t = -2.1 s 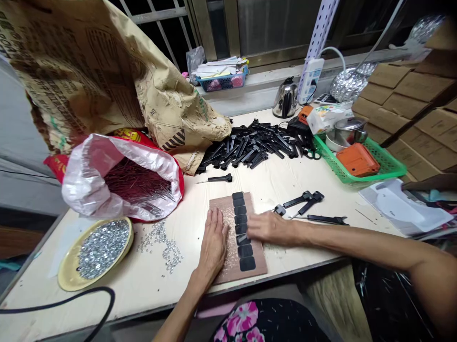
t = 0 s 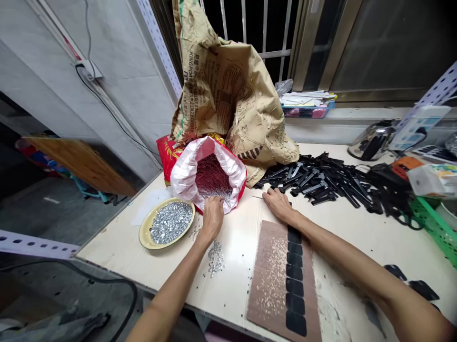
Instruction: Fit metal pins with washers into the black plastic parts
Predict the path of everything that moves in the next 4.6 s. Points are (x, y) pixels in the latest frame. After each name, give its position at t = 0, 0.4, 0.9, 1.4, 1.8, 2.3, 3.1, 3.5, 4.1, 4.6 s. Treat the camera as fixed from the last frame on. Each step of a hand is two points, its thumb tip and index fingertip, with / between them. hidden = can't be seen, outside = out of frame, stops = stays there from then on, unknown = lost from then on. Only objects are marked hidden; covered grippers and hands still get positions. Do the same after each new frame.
black plastic part with metal pin: (274, 199) (290, 205) (295, 244) (276, 255) (264, 255) (269, 249) (288, 257) (293, 257) (306, 260) (306, 258)
small metal washer: hidden hidden hidden hidden (236, 242) (242, 238) (258, 244) (266, 244) (276, 248) (285, 249)
left hand: (223, 200)/(227, 201) (221, 236)/(224, 236) (225, 244)/(226, 247) (224, 250)/(226, 255) (234, 242)/(234, 239) (241, 239)/(239, 237) (259, 245)/(256, 243) (267, 246)/(263, 245) (280, 250)/(272, 248) (290, 252)/(280, 250)
right hand: (265, 198)/(266, 199) (282, 203)/(277, 200) (285, 241)/(278, 237) (266, 252)/(260, 248) (249, 250)/(241, 242) (255, 246)/(248, 239) (270, 250)/(268, 247) (277, 251)/(274, 250) (290, 254)/(285, 256) (295, 253)/(293, 260)

